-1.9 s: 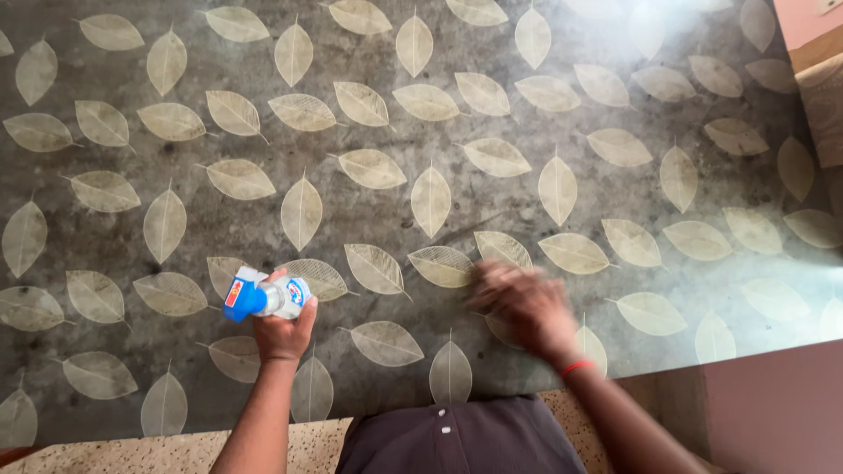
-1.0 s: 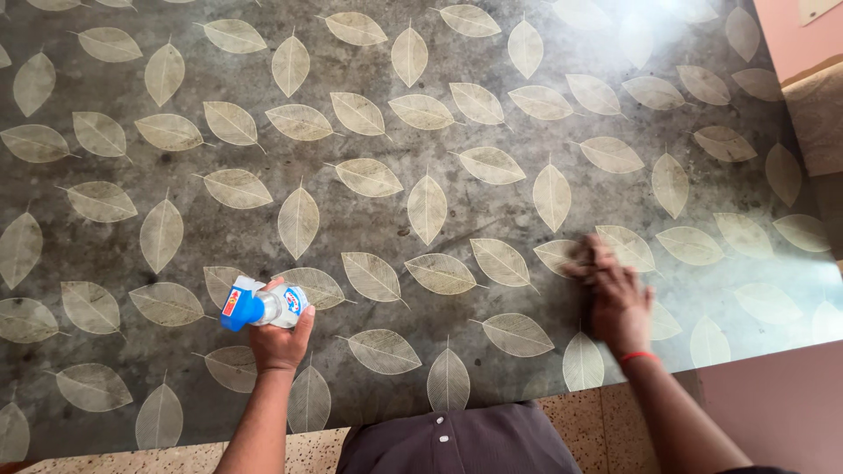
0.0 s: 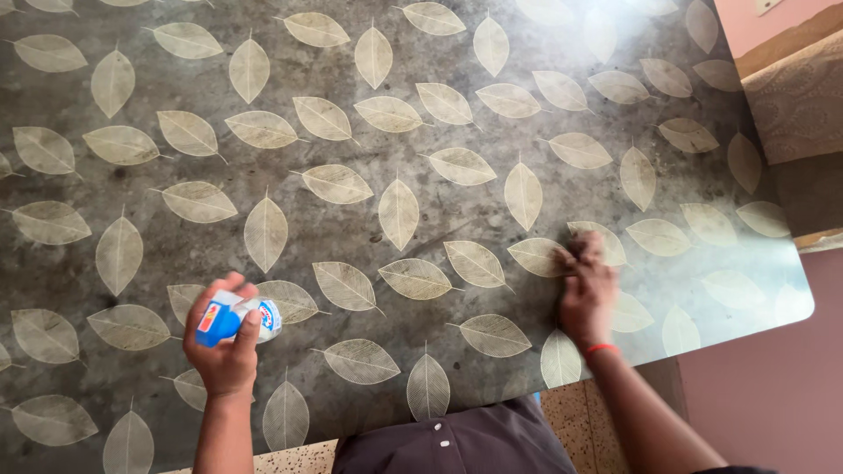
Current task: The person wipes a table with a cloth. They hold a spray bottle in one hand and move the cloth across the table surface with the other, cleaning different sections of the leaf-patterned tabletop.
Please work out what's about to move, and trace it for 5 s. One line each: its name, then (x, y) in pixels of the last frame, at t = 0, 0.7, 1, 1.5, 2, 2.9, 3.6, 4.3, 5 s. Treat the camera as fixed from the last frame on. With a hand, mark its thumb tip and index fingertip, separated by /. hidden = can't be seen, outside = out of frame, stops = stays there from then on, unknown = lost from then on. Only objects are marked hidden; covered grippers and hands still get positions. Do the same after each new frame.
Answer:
spray bottle with blue trigger head: (241, 320) (446, 330) (518, 328) (530, 332) (561, 339) (446, 280) stops
small brown cloth: (577, 253) (691, 275) (558, 280) (715, 249) (731, 247) (620, 245) (577, 274) (543, 336) (575, 303)
left hand: (260, 314)/(227, 286) (469, 341)/(463, 311) (532, 337)/(530, 308) (548, 340)/(548, 322) (578, 353)/(584, 338) (466, 272)/(440, 253) (467, 271)/(446, 258) (464, 269)/(442, 258) (468, 266)/(450, 260)
right hand: (569, 283)/(564, 261) (679, 283)/(682, 274) (574, 298)/(572, 282) (713, 256)/(715, 248) (726, 254)/(722, 250) (627, 258)/(624, 254) (582, 282)/(578, 271) (554, 347)/(538, 334) (585, 316)/(579, 302)

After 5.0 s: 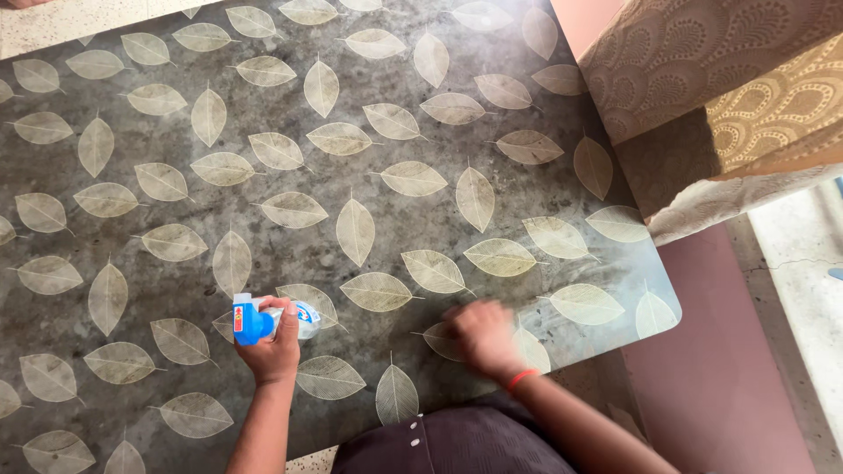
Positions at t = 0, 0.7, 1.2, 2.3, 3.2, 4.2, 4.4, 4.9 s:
small brown cloth: (458, 323) (552, 281) (550, 300) (601, 296) (439, 318) (530, 226) (497, 239) (468, 275)
left hand: (291, 306)/(274, 302) (290, 302)/(273, 297) (286, 301)/(268, 296) (293, 301)/(277, 296) (295, 305)/(278, 300) (291, 309)/(271, 302) (294, 310)/(272, 302) (308, 310)/(281, 297)
right hand: (470, 336)/(463, 321) (554, 284)/(555, 275) (554, 307)/(549, 299) (608, 286)/(599, 279) (460, 326)/(444, 306) (534, 248)/(522, 228) (498, 254)/(499, 230) (486, 294)/(474, 272)

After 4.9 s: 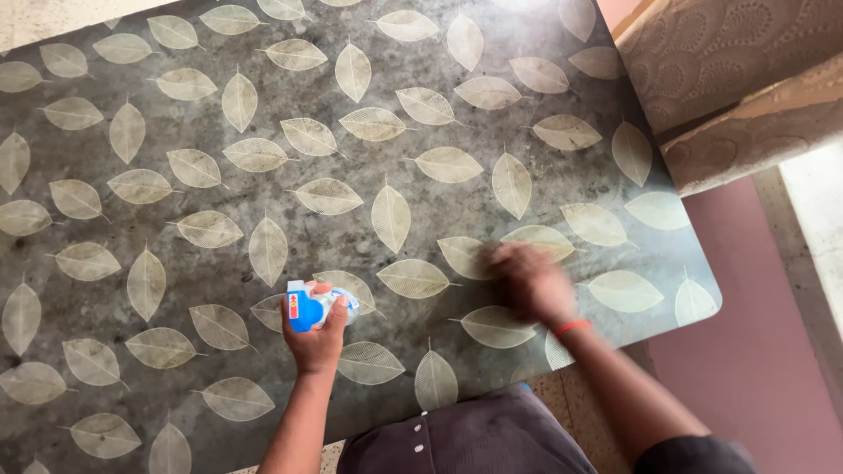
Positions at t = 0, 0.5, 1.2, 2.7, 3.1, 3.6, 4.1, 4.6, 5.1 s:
spray bottle with blue trigger head: (319, 308) (325, 296) (320, 309) (469, 384) (450, 355) (342, 341) (339, 342) (336, 346) (333, 347)
small brown cloth: (498, 261) (406, 334) (587, 302) (674, 264) (652, 319) (637, 289) (590, 294) (581, 301) (658, 268)
left hand: (344, 299)/(316, 286) (347, 300)/(325, 279) (345, 315)/(328, 295) (490, 410)/(507, 389) (468, 361)/(469, 331) (353, 331)/(341, 320) (355, 337)/(338, 316) (351, 333)/(336, 322) (347, 336)/(333, 331)
right hand: (516, 280)/(504, 258) (432, 339)/(425, 317) (578, 316)/(568, 310) (686, 279)/(681, 268) (602, 312)/(597, 310) (623, 295)/(627, 274) (543, 330)/(540, 312) (540, 331)/(530, 300) (657, 282)/(664, 260)

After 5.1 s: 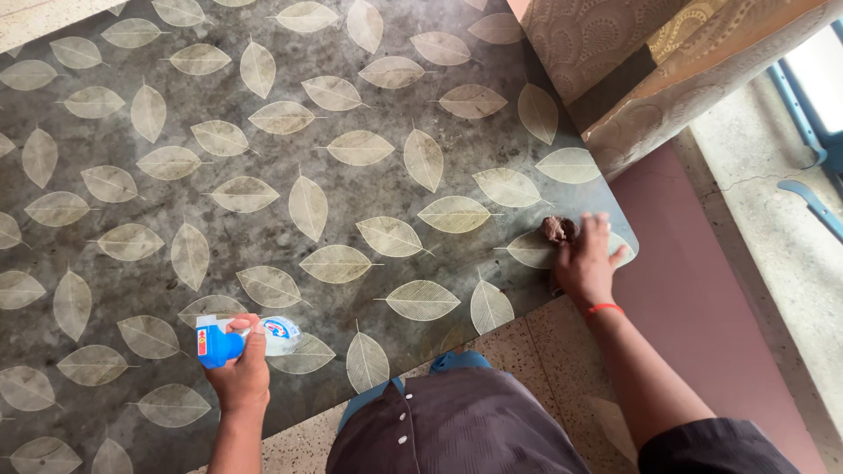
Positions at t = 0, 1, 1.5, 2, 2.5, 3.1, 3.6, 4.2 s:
spray bottle with blue trigger head: (245, 341) (251, 346) (245, 340) (252, 331) (249, 329) (164, 353) (148, 353) (106, 413)
small brown cloth: (560, 234) (483, 235) (613, 183) (427, 289) (505, 230) (453, 242) (288, 332) (340, 271)
left hand: (259, 329)/(244, 325) (265, 335)/(249, 331) (260, 329)/(245, 325) (269, 324)/(254, 317) (266, 317)/(259, 317) (185, 339)/(173, 322) (177, 347)/(164, 328) (136, 402)/(121, 389)
right hand: (560, 247)/(564, 226) (491, 259)/(478, 227) (610, 197)/(598, 180) (438, 310)/(417, 293) (512, 240)/(497, 228) (459, 256)/(450, 236) (308, 340)/(281, 331) (350, 290)/(336, 275)

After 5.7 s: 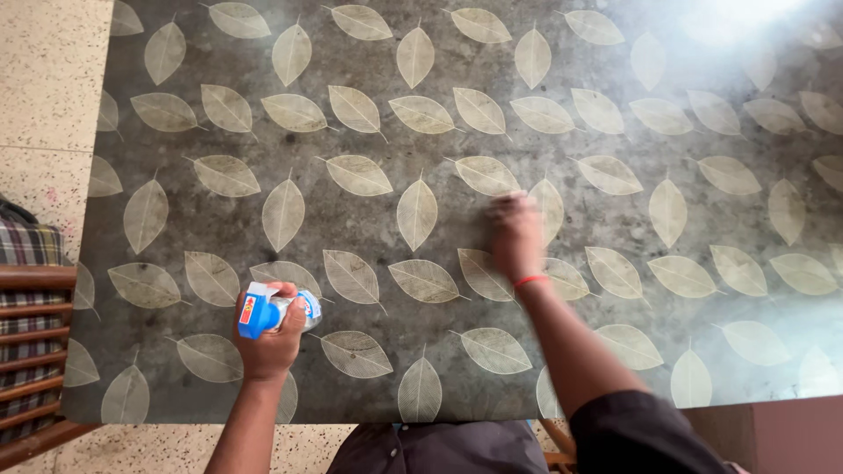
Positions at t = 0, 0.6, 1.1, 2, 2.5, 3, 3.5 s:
small brown cloth: (504, 209) (598, 218) (396, 319) (471, 279) (426, 264) (646, 289) (433, 344)
right hand: (506, 234)/(504, 220) (581, 224)/(578, 216) (414, 341)/(400, 318) (488, 293)/(475, 266) (435, 286)/(432, 260) (633, 289)/(627, 277) (447, 360)/(434, 348)

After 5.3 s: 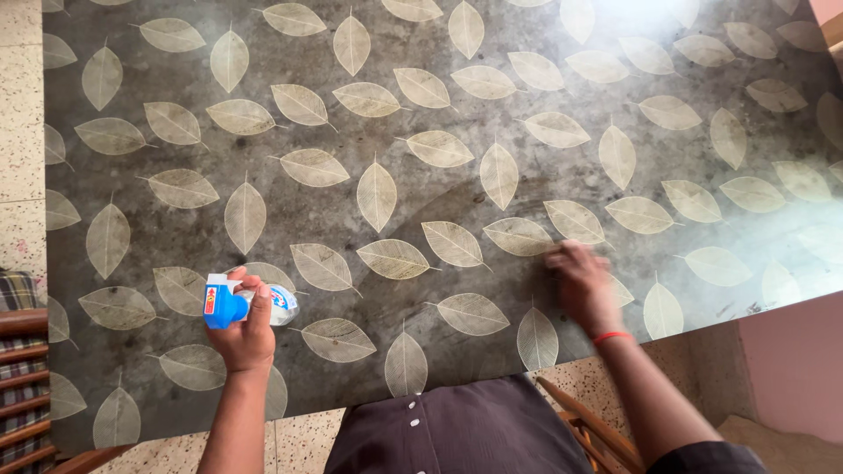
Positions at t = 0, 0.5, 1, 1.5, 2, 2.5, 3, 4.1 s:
spray bottle with blue trigger head: (248, 304) (257, 297) (260, 300) (357, 302) (487, 313) (500, 306) (329, 279) (283, 283)
small brown cloth: (562, 258) (441, 307) (603, 253) (551, 256) (694, 232) (680, 252) (603, 281) (524, 269)
left hand: (264, 289)/(243, 272) (282, 286)/(253, 262) (284, 288)/(263, 273) (383, 303)/(372, 282) (518, 330)/(515, 312) (513, 317)/(518, 297) (348, 268)/(332, 254) (295, 265)/(288, 262)
right hand: (569, 270)/(557, 256) (466, 316)/(447, 296) (592, 269)/(586, 251) (554, 276)/(544, 263) (693, 251)/(691, 233) (682, 267)/(671, 249) (608, 296)/(591, 270) (531, 297)/(527, 266)

